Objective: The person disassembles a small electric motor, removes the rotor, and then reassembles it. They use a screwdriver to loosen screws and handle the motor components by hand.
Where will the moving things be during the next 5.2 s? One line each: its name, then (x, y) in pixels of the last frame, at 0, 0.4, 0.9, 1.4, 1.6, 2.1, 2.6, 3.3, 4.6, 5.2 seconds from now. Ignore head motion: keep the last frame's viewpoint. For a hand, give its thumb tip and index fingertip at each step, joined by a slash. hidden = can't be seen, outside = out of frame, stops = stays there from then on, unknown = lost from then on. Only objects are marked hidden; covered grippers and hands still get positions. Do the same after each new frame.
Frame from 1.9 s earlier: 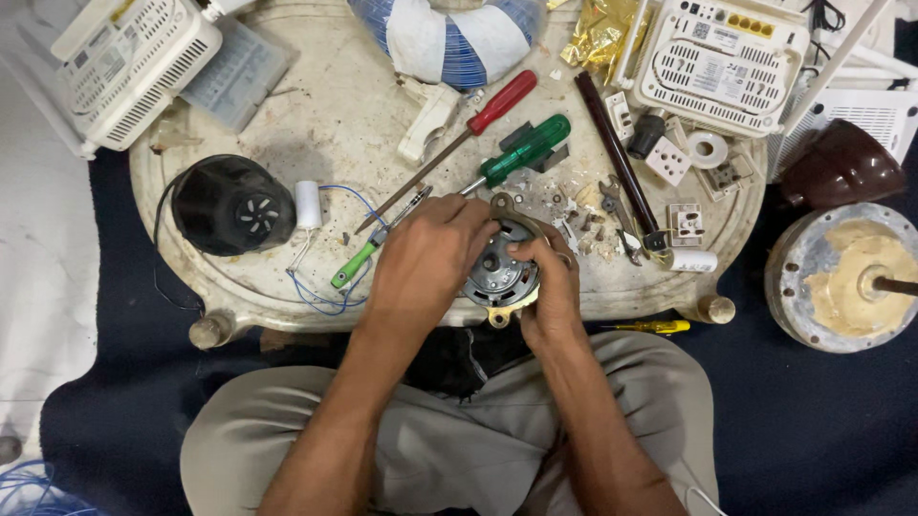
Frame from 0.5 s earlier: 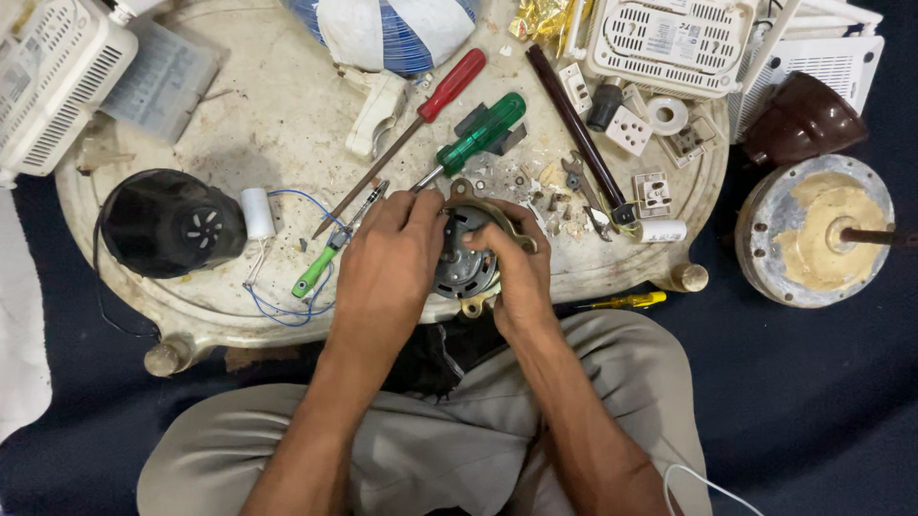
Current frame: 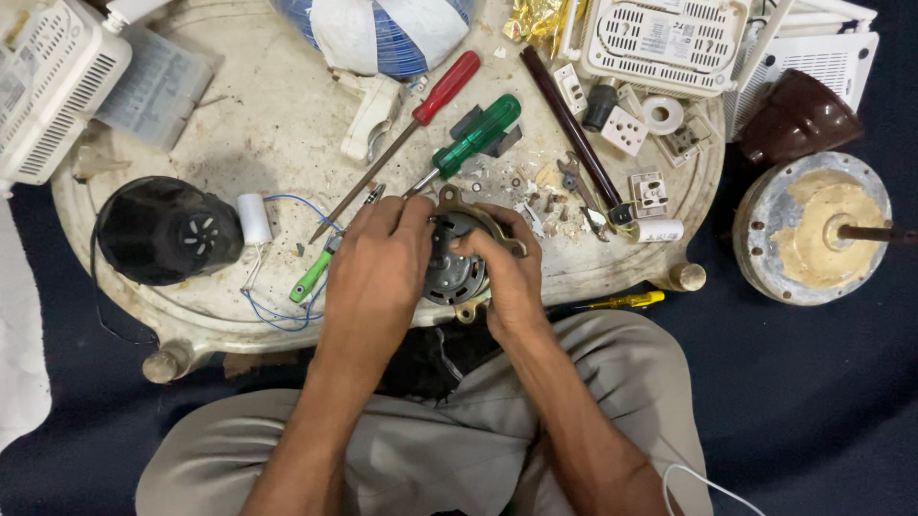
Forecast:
left hand: (434, 224)/(427, 210) (431, 222)/(416, 222) (432, 226)/(422, 212) (431, 222)/(415, 215) (427, 220)/(409, 223) (430, 225)/(418, 215) stops

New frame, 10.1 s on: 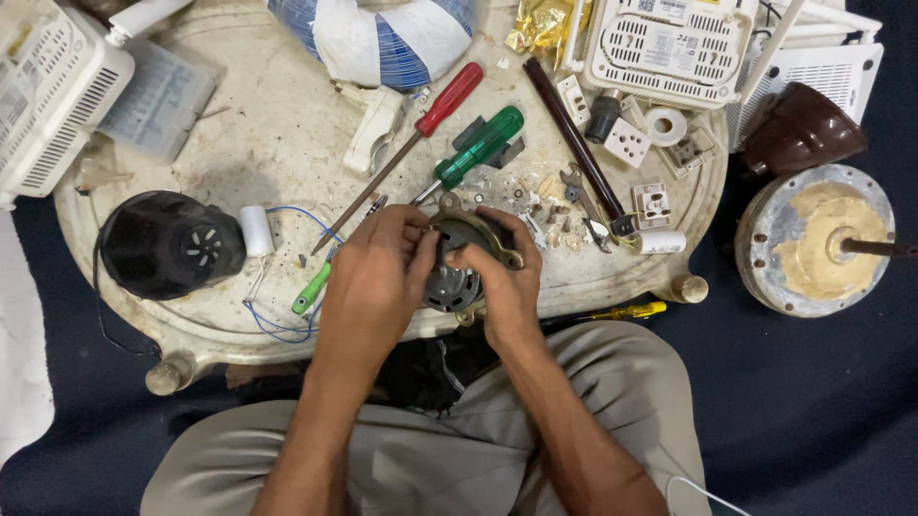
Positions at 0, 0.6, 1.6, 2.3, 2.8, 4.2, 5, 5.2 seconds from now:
small round electric motor with brass flange: (455, 264) (457, 262) (461, 256) (463, 254) (468, 263) (473, 235) (480, 225) (478, 224)
small flat metal spanner: hidden hidden hidden hidden hidden (382, 239) (352, 167) (391, 188)
left hand: (430, 238)/(420, 220) (431, 234)/(420, 224) (436, 233)/(422, 223) (438, 235)/(422, 223) (436, 245)/(424, 225) (361, 265)/(370, 256) (362, 213)/(352, 205) (383, 216)/(379, 193)
right hand: (459, 255)/(477, 212) (459, 258)/(478, 212) (457, 256)/(486, 204) (460, 258)/(484, 202) (470, 257)/(482, 204) (508, 216)/(492, 205) (518, 212)/(496, 197) (518, 208)/(492, 192)

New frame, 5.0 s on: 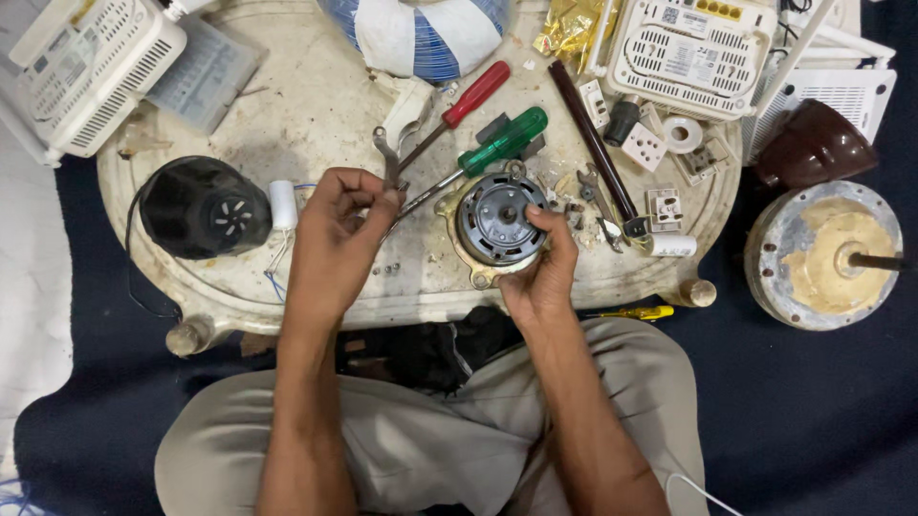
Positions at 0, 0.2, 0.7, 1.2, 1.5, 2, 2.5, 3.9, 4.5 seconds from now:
small round electric motor with brass flange: (501, 222) (499, 221) (499, 223) (490, 224) (494, 220) (490, 224) (478, 239) (483, 228) (493, 228)
small flat metal spanner: (389, 159) (424, 179) (486, 201) (486, 205) (494, 201) (482, 213) (494, 236) (484, 237) (495, 226)
left hand: (394, 201)/(386, 194) (415, 203)/(412, 183) (463, 233)/(470, 198) (475, 241)/(475, 199) (478, 243)/(476, 197) (465, 232)/(479, 191) (463, 250)/(496, 215) (427, 220)/(434, 188) (442, 227)/(444, 205)
right hand: (537, 212)/(517, 197) (538, 207)/(514, 193) (560, 200)/(508, 191) (545, 201)/(511, 194) (539, 205)/(510, 196) (553, 196)/(519, 192) (535, 196)/(495, 196) (522, 217)/(492, 207) (537, 219)/(509, 207)

